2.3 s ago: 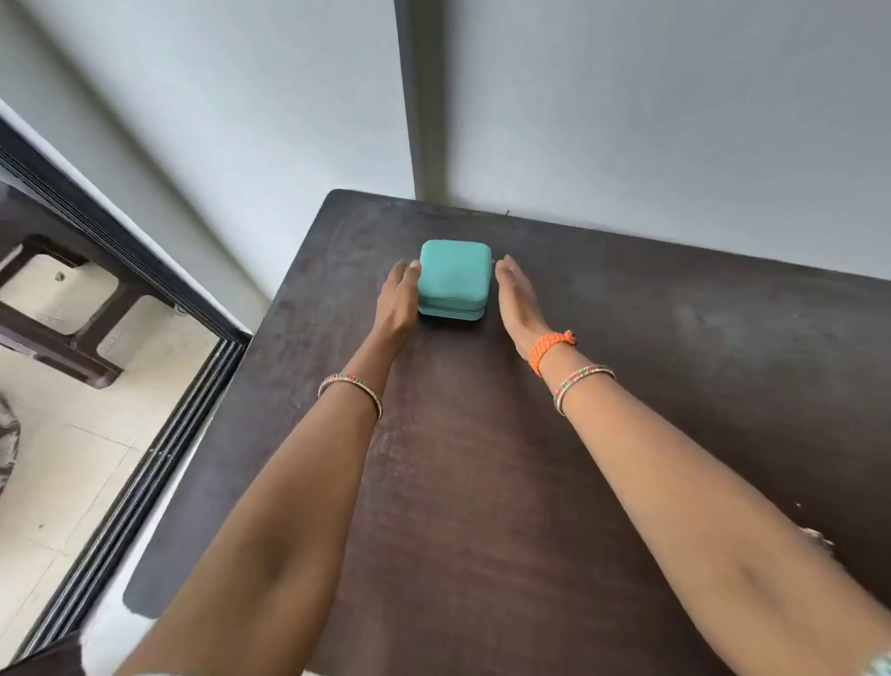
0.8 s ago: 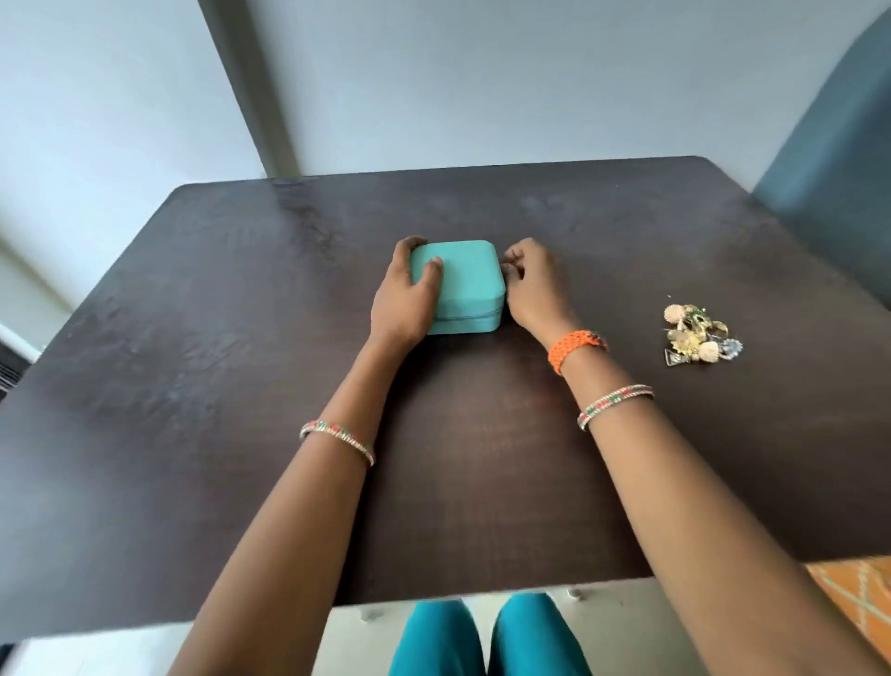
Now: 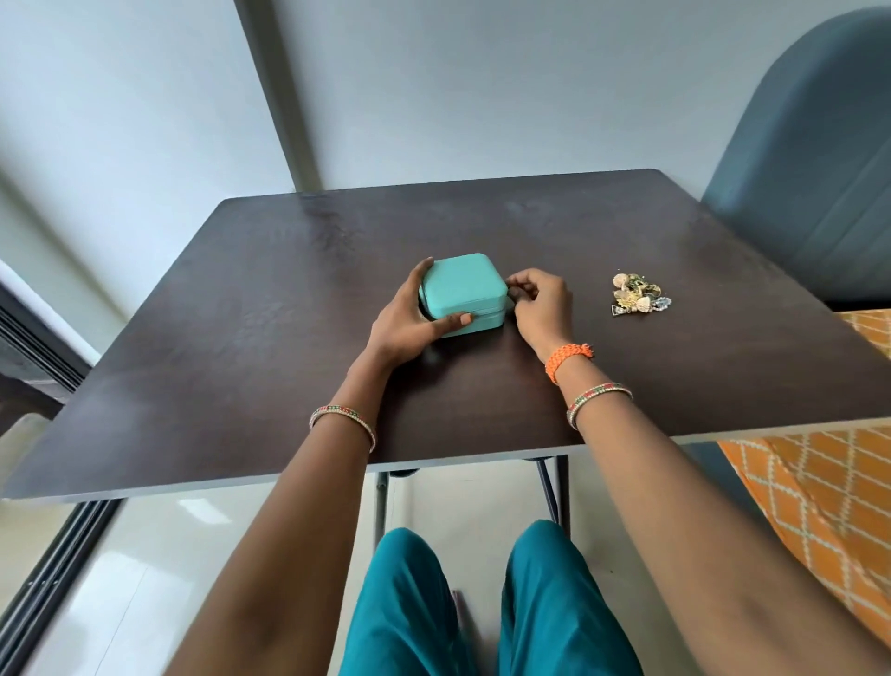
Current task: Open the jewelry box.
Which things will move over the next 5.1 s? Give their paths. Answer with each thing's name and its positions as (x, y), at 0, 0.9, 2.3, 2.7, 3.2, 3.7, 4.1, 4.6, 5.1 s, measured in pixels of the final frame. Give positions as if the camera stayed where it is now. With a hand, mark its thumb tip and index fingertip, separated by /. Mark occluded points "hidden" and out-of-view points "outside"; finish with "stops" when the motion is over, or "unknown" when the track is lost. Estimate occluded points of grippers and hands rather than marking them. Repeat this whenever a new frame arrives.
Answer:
teal jewelry box: (465, 294) (466, 295) (459, 299) (463, 302) (465, 304) (468, 300) (463, 313) (462, 314) (454, 338)
left hand: (472, 318)/(433, 261) (465, 306)/(434, 263) (473, 323)/(438, 342) (432, 331)/(428, 338) (408, 289)/(407, 289) (417, 290)/(432, 270) (414, 296)/(430, 290) (409, 296)/(417, 276) (421, 366)/(415, 301)
right hand: (525, 298)/(508, 289) (516, 307)/(519, 295) (502, 304)/(469, 289) (515, 320)/(470, 289) (508, 350)/(468, 300) (484, 327)/(493, 286) (490, 334)/(489, 296) (485, 337)/(498, 286) (469, 379)/(481, 292)

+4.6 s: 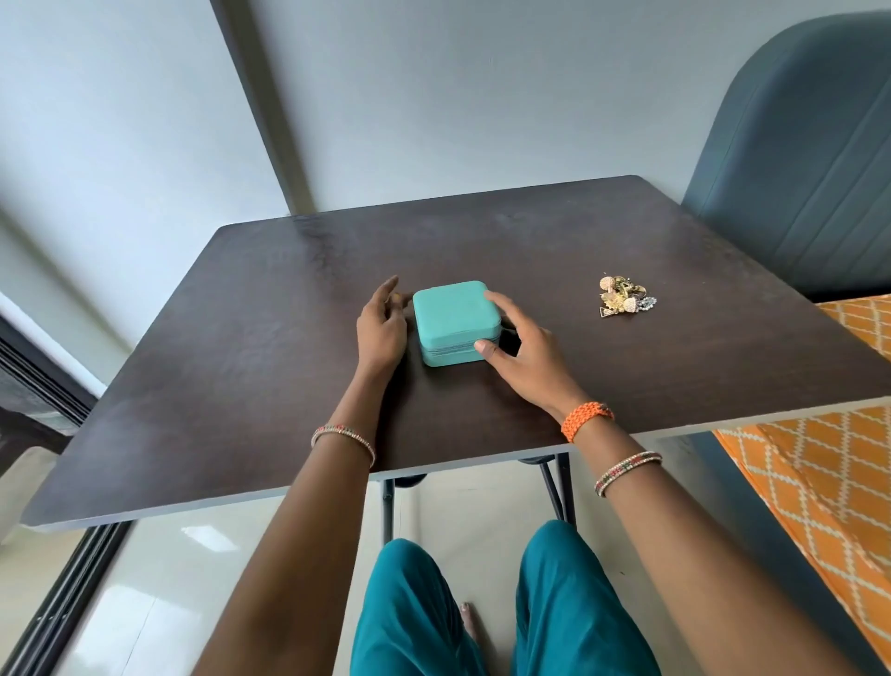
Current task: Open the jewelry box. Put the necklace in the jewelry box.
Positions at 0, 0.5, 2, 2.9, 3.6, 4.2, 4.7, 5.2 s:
teal jewelry box: (455, 323) (449, 346) (448, 338) (437, 336) (402, 348) stops
thin plain chain necklace: hidden hidden (421, 343) hidden (382, 321) (449, 324) (416, 235) (528, 280)
left hand: (403, 309)/(410, 290) (419, 375)/(409, 314) (455, 378)/(413, 308) (446, 381)/(416, 328) (356, 304)/(354, 283) (341, 217)/(359, 227) (329, 237)/(345, 253) (501, 361)/(502, 389)
right hand: (479, 344)/(488, 295) (465, 385)/(472, 302) (465, 290)/(475, 273) (432, 335)/(421, 334) (393, 274)/(396, 282) (431, 220)/(433, 222) (493, 175)/(476, 168) (544, 191)/(542, 180)

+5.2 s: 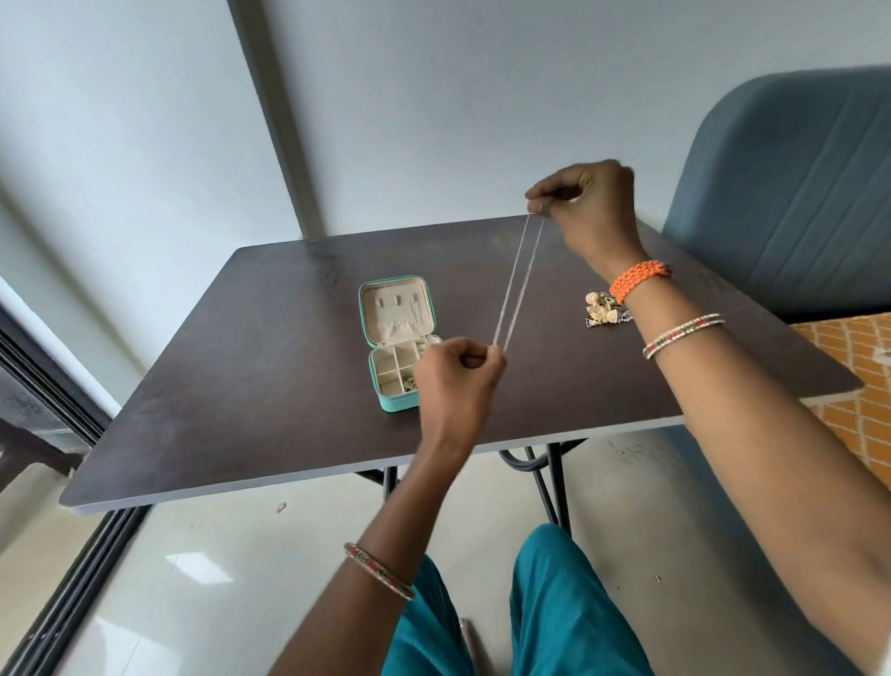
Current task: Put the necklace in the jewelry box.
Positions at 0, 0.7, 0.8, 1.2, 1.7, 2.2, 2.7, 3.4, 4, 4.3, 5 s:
thin plain chain necklace: (518, 283) (544, 336) (545, 336) (544, 332) (536, 343) stops
thin necklace with pendant: (416, 307) (416, 307) (416, 307) (416, 307) (416, 307) (416, 307) (416, 307) (416, 311) (415, 273) (412, 261) (413, 235)
left hand: (496, 357)/(497, 380) (545, 383)/(544, 398) (548, 380)/(547, 394) (551, 378)/(549, 392) (545, 370)/(544, 388) (388, 330)/(395, 318) (392, 375)/(389, 351) stops
right hand: (532, 215)/(530, 206) (529, 303)/(527, 303) (525, 301)/(525, 301) (521, 305)/(520, 300) (536, 260)/(532, 262) (465, 305)/(455, 309) (451, 326)/(436, 334) (418, 322)/(429, 320) (408, 240)/(405, 246) (401, 217)/(398, 224) (390, 172)/(384, 175)

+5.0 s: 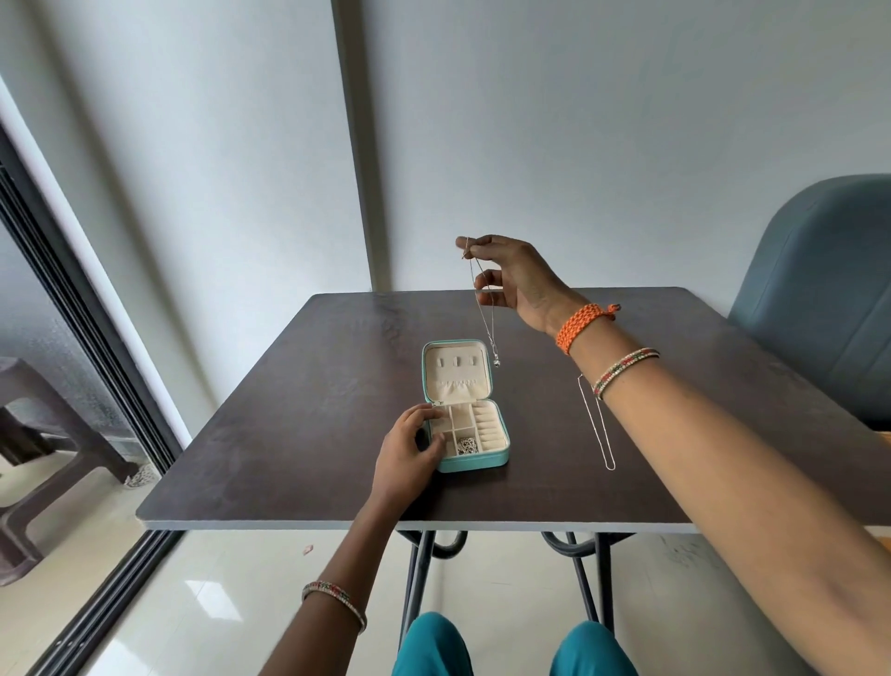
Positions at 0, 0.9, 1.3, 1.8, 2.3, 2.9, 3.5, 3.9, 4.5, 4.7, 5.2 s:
thin necklace with pendant: (484, 307) (489, 344) (488, 340) (506, 347) (511, 343) (506, 350) (468, 334) (509, 350) (553, 349) (557, 355) (565, 380)
left hand: (443, 435)/(445, 415) (430, 340)/(445, 352) (475, 389)/(477, 390) (484, 380)/(479, 385) (455, 304)/(462, 312) (450, 293)/(454, 304) (489, 290)/(475, 262) (508, 262)/(509, 270) (544, 401)/(557, 404) (543, 413)/(555, 415) (553, 450)/(569, 471)
right hand: (472, 251)/(467, 254) (511, 291)/(505, 300) (477, 277)/(477, 285) (531, 302)/(525, 311) (564, 327)/(568, 334) (565, 342)/(567, 355) (499, 292)/(483, 290) (519, 278)/(516, 272) (571, 263)/(568, 266) (573, 280)/(567, 282) (579, 306)/(576, 310)

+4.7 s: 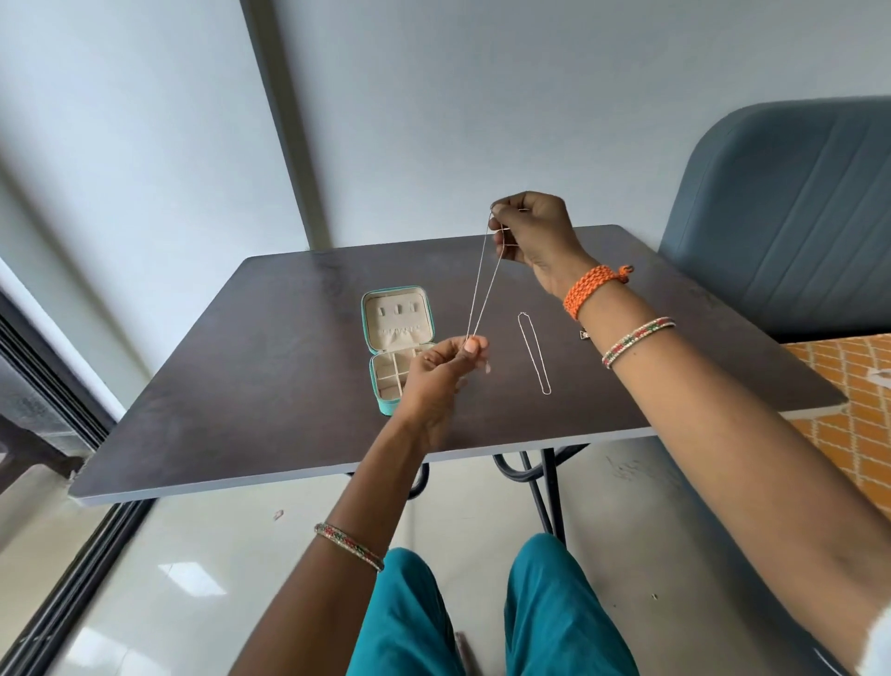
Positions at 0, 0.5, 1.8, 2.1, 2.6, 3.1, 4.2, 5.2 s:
thin necklace with pendant: (483, 286) (490, 313) (508, 319) (507, 317) (507, 309) (476, 372) stops
long silver chain necklace: (412, 388) (412, 388) (412, 388) (412, 388) (412, 388) (412, 388) hidden (382, 376)
left hand: (478, 346)/(488, 346) (491, 381)/(505, 397) (502, 402)/(504, 423) (502, 403)/(500, 423) (521, 399)/(500, 422) (528, 394)/(500, 427) (383, 385)/(391, 364) (332, 387)/(347, 370)
right hand: (499, 212)/(492, 214) (510, 242)/(506, 245) (484, 317)/(490, 317) (484, 316)/(488, 312) (476, 314)/(481, 309) (479, 292)/(489, 294) (419, 374)/(419, 361) (374, 337)/(373, 336)

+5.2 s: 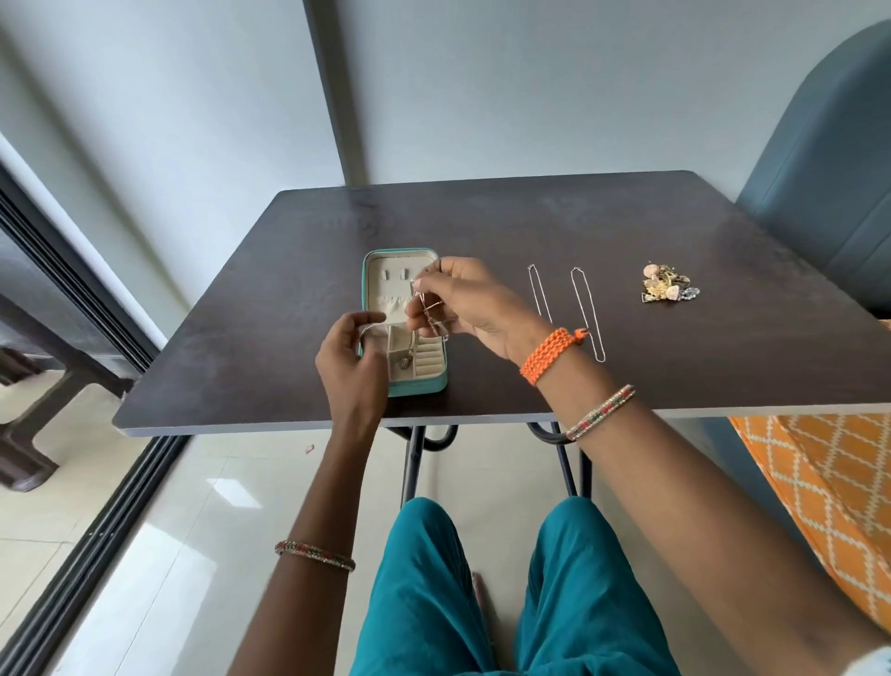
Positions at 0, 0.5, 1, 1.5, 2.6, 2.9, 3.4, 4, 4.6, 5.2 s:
long silver chain necklace: (420, 328) (419, 247) (452, 263) (449, 331) (444, 387) (449, 328) (446, 239) (477, 241) (456, 251) (484, 263)
left hand: (367, 336)/(384, 319) (391, 297)/(407, 302) (364, 271)/(378, 266) (397, 225)/(415, 217) (413, 230)/(432, 220) (313, 245)/(321, 233) (300, 292)/(297, 288) (329, 299)/(332, 295) (305, 231)/(305, 227) (326, 273)/(336, 269)
right hand: (415, 285)/(414, 284) (450, 210)/(456, 218) (490, 239)/(491, 244) (485, 248)/(481, 257) (421, 261)/(410, 282) (476, 245)/(489, 280) (596, 158)/(587, 152) (621, 182)/(622, 178) (557, 250)/(536, 247) (615, 207)/(645, 241)

